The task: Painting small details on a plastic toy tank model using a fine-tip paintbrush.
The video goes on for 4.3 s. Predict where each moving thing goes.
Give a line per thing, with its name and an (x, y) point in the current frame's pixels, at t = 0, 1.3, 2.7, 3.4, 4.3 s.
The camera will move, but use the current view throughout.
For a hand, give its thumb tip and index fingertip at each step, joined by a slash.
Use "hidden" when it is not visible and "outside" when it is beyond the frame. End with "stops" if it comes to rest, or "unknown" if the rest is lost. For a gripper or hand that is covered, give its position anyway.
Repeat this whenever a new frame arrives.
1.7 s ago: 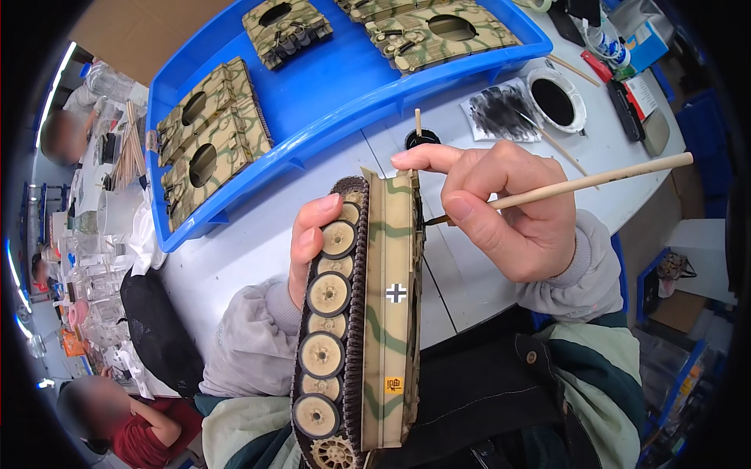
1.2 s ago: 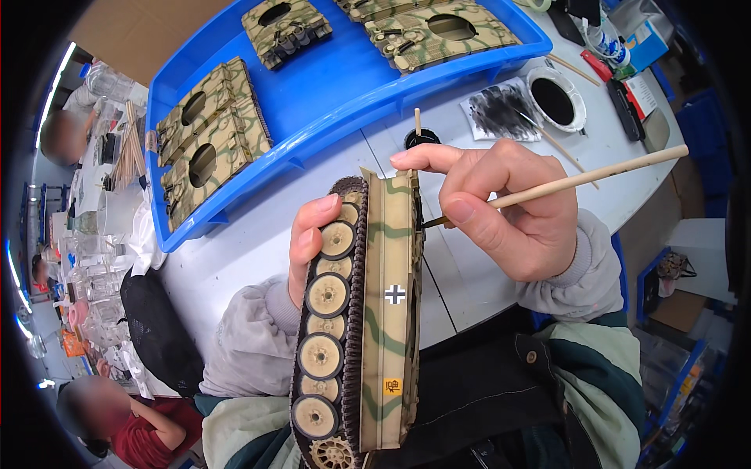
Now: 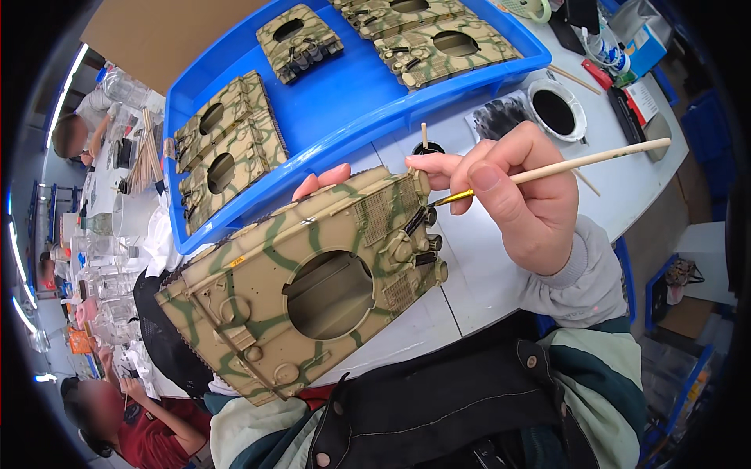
camouflage toy tank hull: (307, 285) (301, 265) (308, 197) stops
fine-tip wooden paintbrush: (547, 171) (528, 140) (530, 220) (531, 236) (530, 240)
left hand: (294, 203)/(328, 157) (300, 216)/(333, 161) (257, 303)/(328, 219) (252, 306)/(329, 215) (257, 306)/(336, 228)
right hand: (481, 175)/(478, 186) (498, 129)/(496, 154) (446, 237)/(460, 223) (436, 254)/(456, 237) (430, 255)/(449, 241)

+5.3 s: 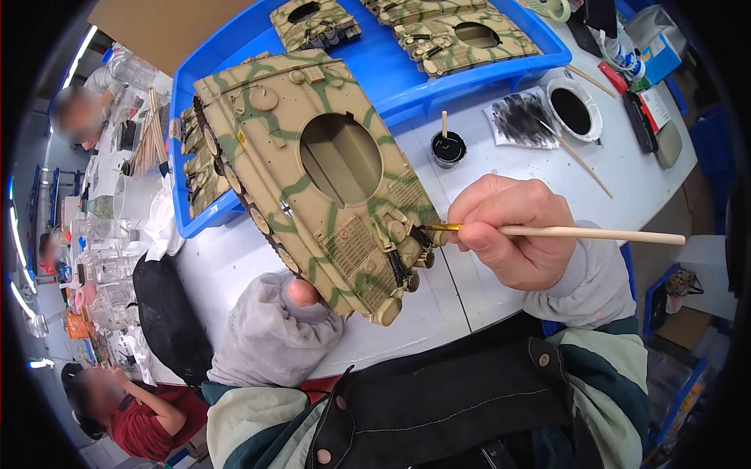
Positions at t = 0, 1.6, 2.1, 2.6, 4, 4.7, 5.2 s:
right hand: (455, 243)/(476, 227) (460, 247)/(470, 232) (454, 247)/(472, 232) (465, 244)/(476, 227) (474, 240)/(480, 222) (459, 244)/(474, 228) (455, 245)/(474, 233)

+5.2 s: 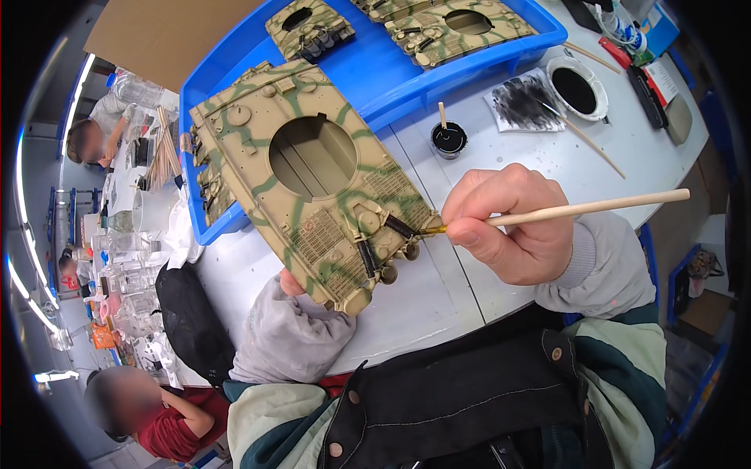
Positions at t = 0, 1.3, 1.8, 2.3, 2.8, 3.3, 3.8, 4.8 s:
camouflage toy tank hull: hidden (314, 185) (315, 185) (315, 184) (314, 190) (314, 191) (314, 181) (299, 175)
fine-tip wooden paintbrush: (553, 212) hidden hidden (555, 208) (553, 153) (563, 113) (574, 120) (405, 164)

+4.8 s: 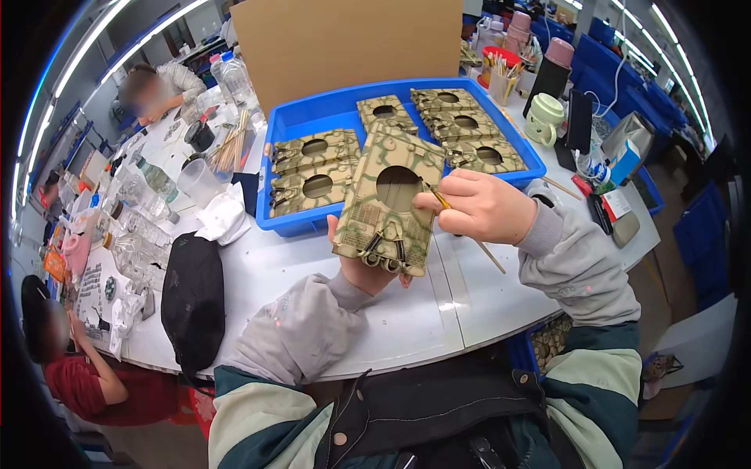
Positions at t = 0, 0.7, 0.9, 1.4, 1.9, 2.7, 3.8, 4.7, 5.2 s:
camouflage toy tank hull: (390, 202) (305, 72) (297, 100) (299, 123) (298, 123) (313, 118) stops
fine-tip wooden paintbrush: (452, 211) (350, 73) (314, 106) (306, 135) (307, 135) (510, 104) (599, 251) (576, 241) (536, 251)
left hand: (325, 213)/(399, 203) (391, 211)/(404, 245) (404, 218)/(405, 253) (412, 223)/(413, 254) (410, 222)/(414, 250) (410, 232)/(406, 257) (347, 411)/(364, 396) (307, 332)/(325, 336) (316, 337)/(308, 311)
right hand: (450, 219)/(451, 217) (334, 66)/(334, 60) (312, 95)/(310, 92) (314, 120)/(310, 117) (314, 123)/(310, 119) (463, 85)/(458, 93) (588, 231)/(588, 229) (572, 229)/(569, 218) (539, 255)/(534, 242)

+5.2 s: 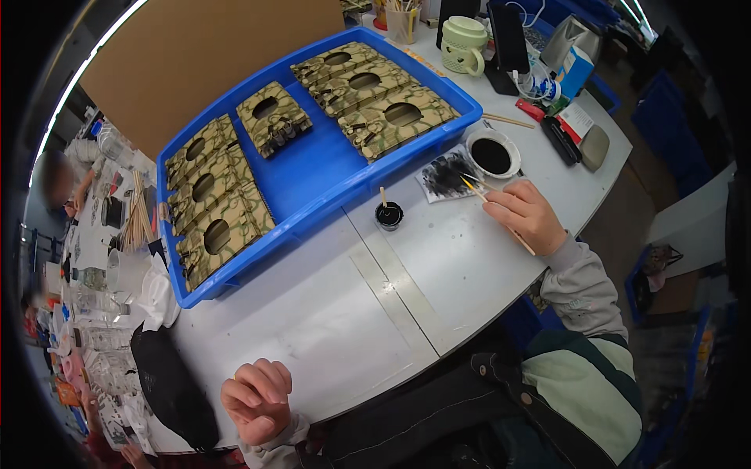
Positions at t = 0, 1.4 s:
fine-tip wooden paintbrush: (498, 213) (525, 171)
left hand: (274, 422)/(254, 401) (248, 391)/(234, 363)
right hand: (503, 216)/(493, 205) (513, 170)/(513, 162)

